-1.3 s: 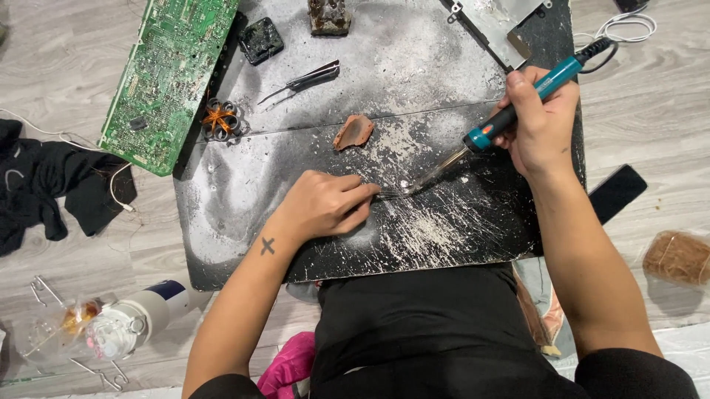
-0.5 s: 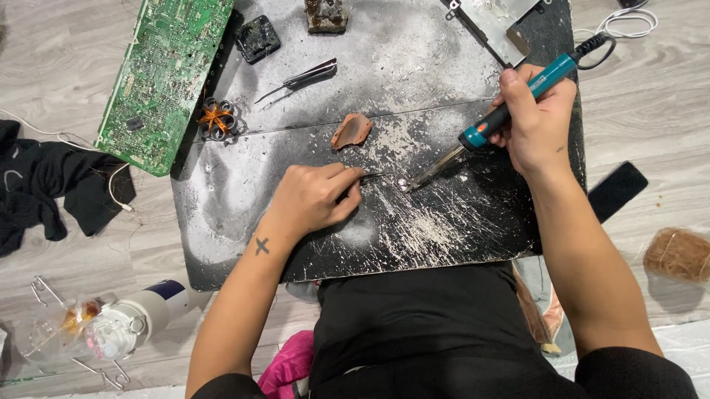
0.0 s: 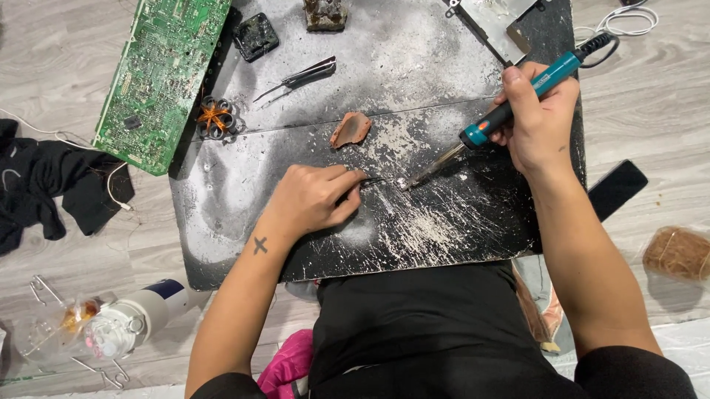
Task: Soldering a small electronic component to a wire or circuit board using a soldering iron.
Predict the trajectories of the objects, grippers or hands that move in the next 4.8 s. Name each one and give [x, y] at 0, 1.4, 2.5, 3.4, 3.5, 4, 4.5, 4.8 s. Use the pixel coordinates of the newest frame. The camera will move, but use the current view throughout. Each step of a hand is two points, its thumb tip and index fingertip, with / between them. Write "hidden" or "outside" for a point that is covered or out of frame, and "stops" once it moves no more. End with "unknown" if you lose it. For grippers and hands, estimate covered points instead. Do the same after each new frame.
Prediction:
left hand: [351, 183]/[358, 175] [345, 185]/[350, 178] [352, 191]/[357, 184] [353, 196]/[356, 187] [355, 195]/[354, 192] [351, 190]/[355, 183] stops

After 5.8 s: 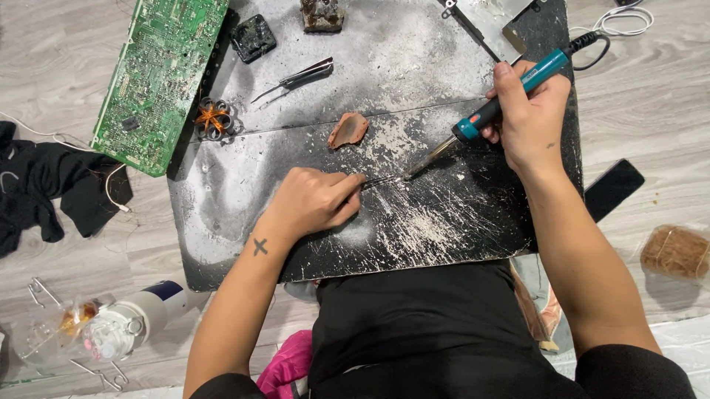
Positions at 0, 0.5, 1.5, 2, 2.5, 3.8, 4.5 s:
black curved tweezers: [369, 182] [366, 180] [366, 182] [363, 183] [360, 182] [373, 191] [359, 153]
left hand: [350, 185]/[356, 176] [350, 183]/[355, 176] [350, 183]/[355, 176] [347, 185]/[354, 176] [345, 186]/[350, 175] [359, 193]/[365, 184] [351, 154]/[348, 153]

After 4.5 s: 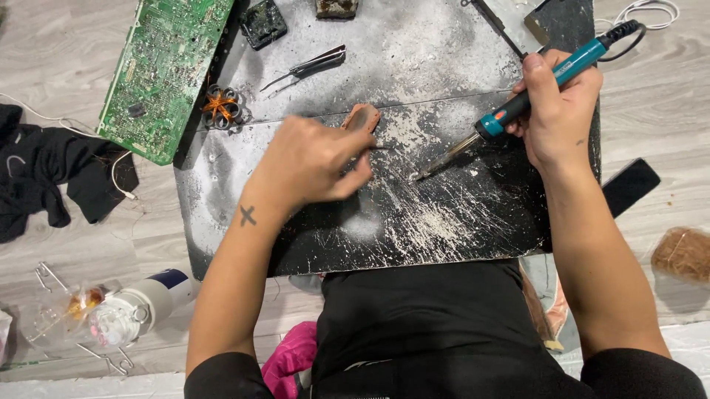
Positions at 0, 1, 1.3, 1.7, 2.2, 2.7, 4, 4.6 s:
black curved tweezers: [372, 146] [370, 150] [370, 149] [374, 153] [378, 159] stops
left hand: [364, 147]/[359, 146] [355, 146]/[345, 152] [356, 145]/[348, 149] [360, 152]/[346, 158] [370, 160]/[350, 163] [368, 161]/[350, 162] [366, 164]/[344, 167] [367, 158]/[352, 163]

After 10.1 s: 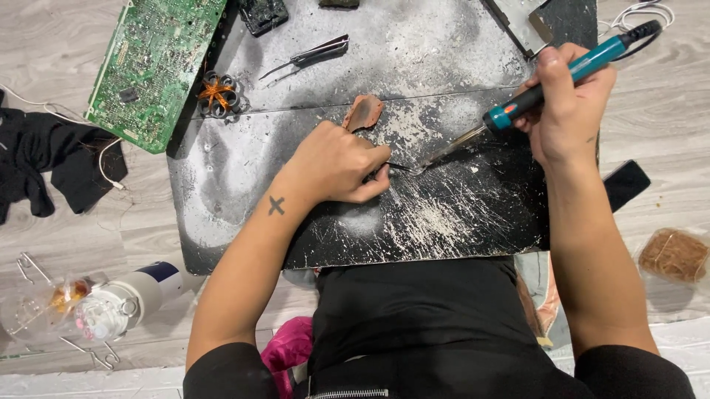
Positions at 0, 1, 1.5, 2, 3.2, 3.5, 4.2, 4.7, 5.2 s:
black curved tweezers: [388, 164] [388, 163] [386, 161] [387, 163] [382, 157] [383, 159] [375, 156] [378, 159] [383, 163]
left hand: [383, 162]/[363, 165] [381, 163]/[359, 165] [378, 160]/[357, 165] [380, 163]/[360, 165] [373, 156]/[355, 160] [374, 160]/[354, 163] [367, 155]/[341, 164] [367, 159]/[345, 164] [374, 164]/[354, 168]

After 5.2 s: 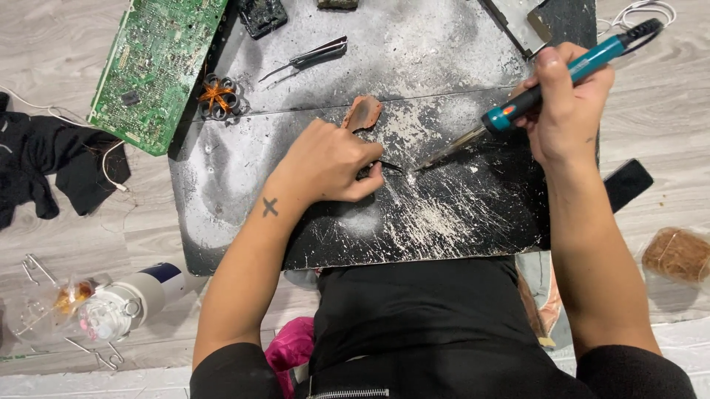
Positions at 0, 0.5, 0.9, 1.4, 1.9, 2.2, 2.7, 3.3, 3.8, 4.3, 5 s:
teal soldering iron: [526, 101] [534, 101] [537, 98] [538, 100] [525, 104] [525, 104] [528, 102] [511, 107] stops
black curved tweezers: [382, 162] [377, 182] [380, 184] [385, 187] stops
left hand: [372, 163]/[353, 167] [367, 180]/[368, 171] [364, 196]/[372, 177] [372, 199]/[378, 183] stops
right hand: [545, 54]/[548, 81] [557, 54]/[556, 76] [562, 52]/[562, 72] [563, 53]/[563, 73] [543, 57]/[543, 78] [542, 57]/[543, 80] [545, 57]/[545, 78] [523, 63]/[525, 89] [534, 56]/[532, 81] [529, 58]/[527, 81] [527, 60]/[528, 83]

